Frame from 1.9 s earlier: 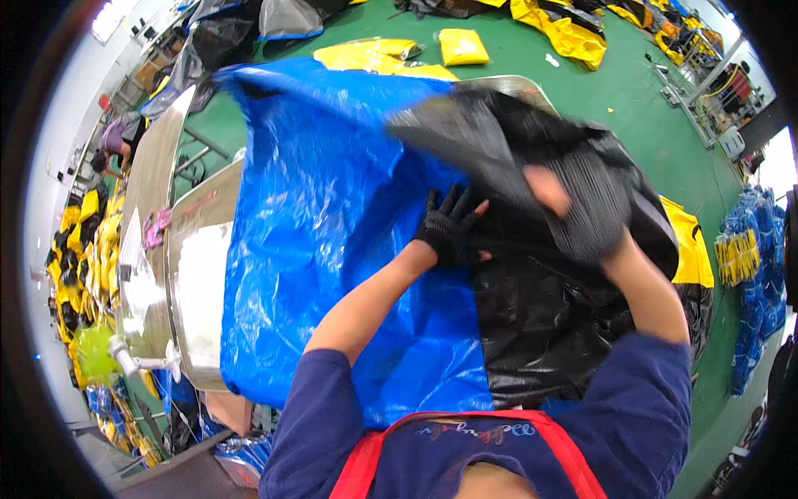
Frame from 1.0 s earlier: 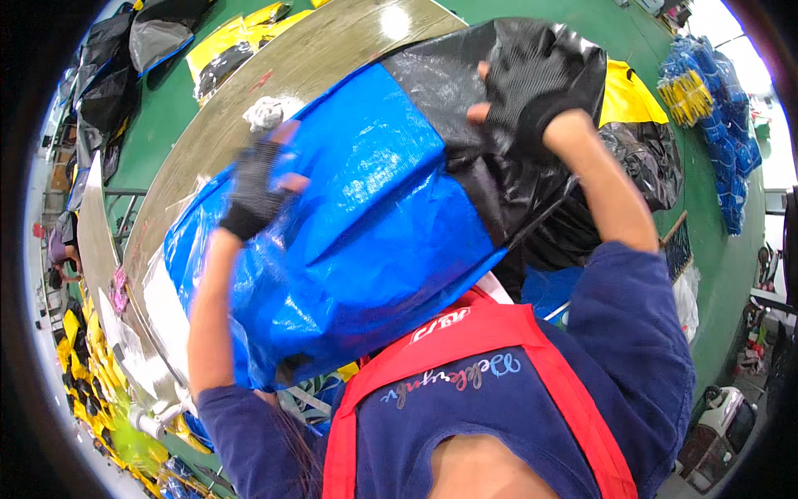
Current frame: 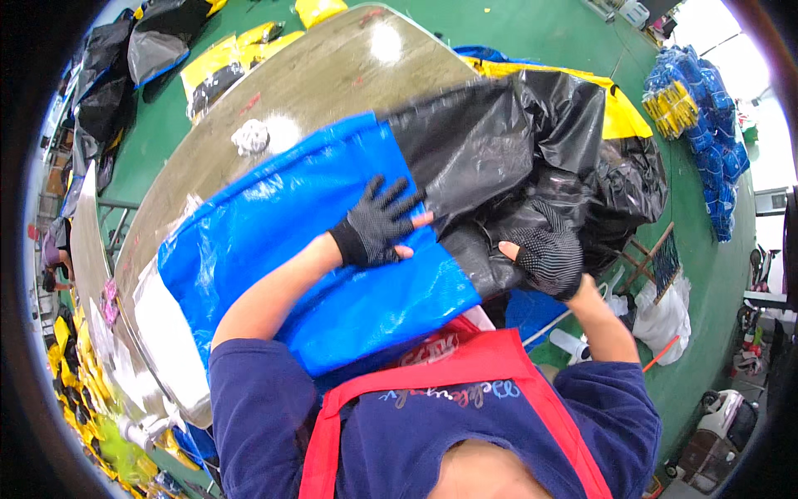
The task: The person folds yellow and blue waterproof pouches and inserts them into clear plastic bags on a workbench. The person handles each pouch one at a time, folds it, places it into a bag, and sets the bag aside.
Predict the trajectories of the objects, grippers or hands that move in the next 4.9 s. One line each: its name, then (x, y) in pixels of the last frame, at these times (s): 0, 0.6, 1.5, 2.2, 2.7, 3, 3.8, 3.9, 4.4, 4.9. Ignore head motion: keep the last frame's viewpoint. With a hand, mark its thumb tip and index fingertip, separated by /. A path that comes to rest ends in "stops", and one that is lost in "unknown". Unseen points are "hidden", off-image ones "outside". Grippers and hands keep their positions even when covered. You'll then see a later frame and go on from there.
blue and black waterproof pouch: (393, 225) (355, 218) (365, 209) (369, 193) (322, 225) (299, 244) (291, 250) (285, 256) (359, 191) (380, 199)
left hand: (409, 255)/(426, 214) (180, 359)/(172, 357) (384, 237)/(365, 189) (447, 178)/(423, 127) (424, 167)/(416, 133) (274, 215)/(265, 189) (176, 340)/(186, 324) (165, 346)/(168, 314) (398, 144)/(378, 116) (409, 151)/(389, 120)
right hand: (503, 256)/(499, 242) (434, 136)/(436, 134) (410, 145)/(427, 132) (504, 106)/(517, 103) (435, 177)/(449, 151) (387, 235)/(356, 214) (286, 265)/(274, 230) (293, 268)/(275, 236) (329, 298)/(313, 276) (439, 163)/(462, 148)

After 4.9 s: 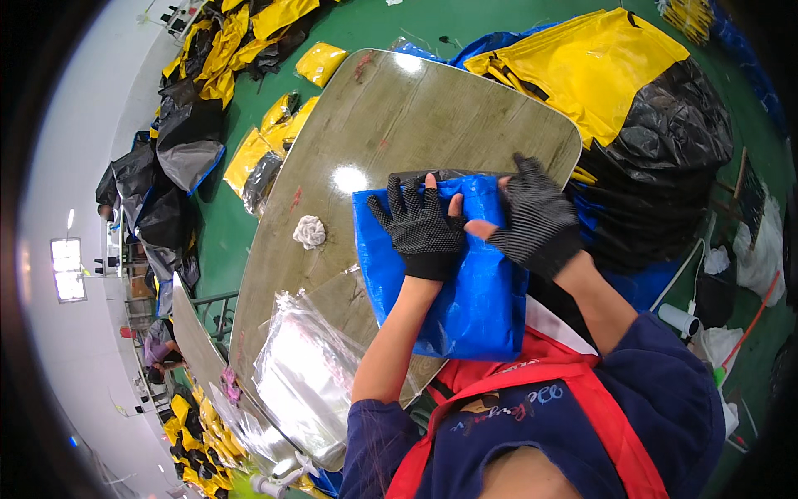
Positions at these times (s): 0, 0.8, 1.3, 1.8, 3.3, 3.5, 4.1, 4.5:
blue and black waterproof pouch: (443, 264) (475, 296) (436, 189) (445, 256) (427, 353) (416, 358) (426, 350) (427, 350)
clear plastic bag: (353, 312) (353, 312) (353, 312) (348, 349) (295, 314) (289, 316) (306, 302) (321, 301)
left hand: (456, 202)/(425, 177) (467, 235)/(469, 203) (390, 231)/(394, 241) (380, 335)/(356, 325) (364, 362)/(351, 353) (351, 367)/(352, 349) (367, 382)/(372, 356) (391, 381)/(390, 370)
right hand: (483, 218)/(504, 183) (549, 278)/(531, 258) (490, 176)/(486, 172) (487, 214)/(478, 204) (392, 292)/(396, 275) (381, 295)/(385, 281) (423, 253)/(429, 248) (466, 312)/(455, 301)

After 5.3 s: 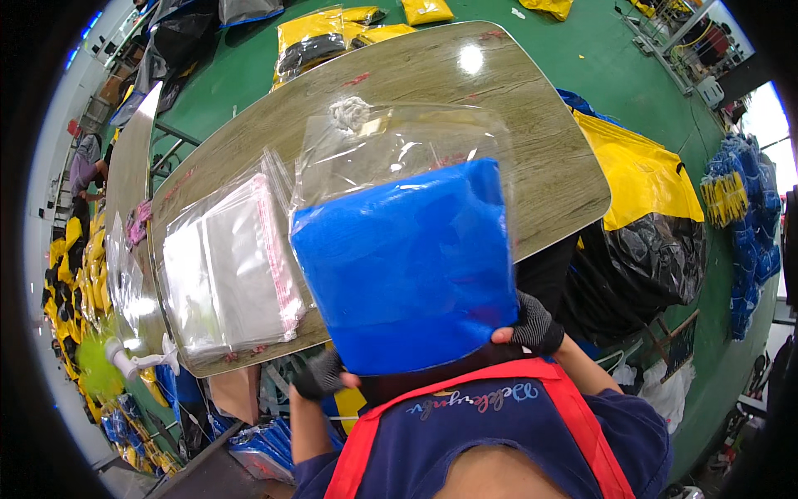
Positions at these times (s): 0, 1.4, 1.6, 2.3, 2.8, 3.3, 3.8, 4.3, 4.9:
blue and black waterproof pouch: (409, 274) (423, 272) (433, 277) (430, 277) (424, 279) (387, 176) (416, 170) (441, 81) (507, 179)
clear plastic bag: (401, 225) (406, 227) (426, 226) (424, 253) (413, 242) (366, 166) (401, 163) (420, 74) (504, 184)
left hand: (352, 366)/(357, 322) (366, 288)/(358, 266) (355, 271)/(358, 253) (398, 363)/(388, 341) (377, 311)/(376, 295) (429, 288)/(424, 276) (559, 257)/(551, 199) (505, 309)/(511, 271) (274, 182)/(313, 108)
right hand: (491, 339)/(482, 289) (481, 245)/(474, 230) (482, 237)/(471, 230) (495, 356)/(492, 306) (481, 298)/(472, 268) (499, 258)/(508, 192) (490, 226)/(505, 187) (560, 136)/(568, 96) (646, 125)/(620, 106)

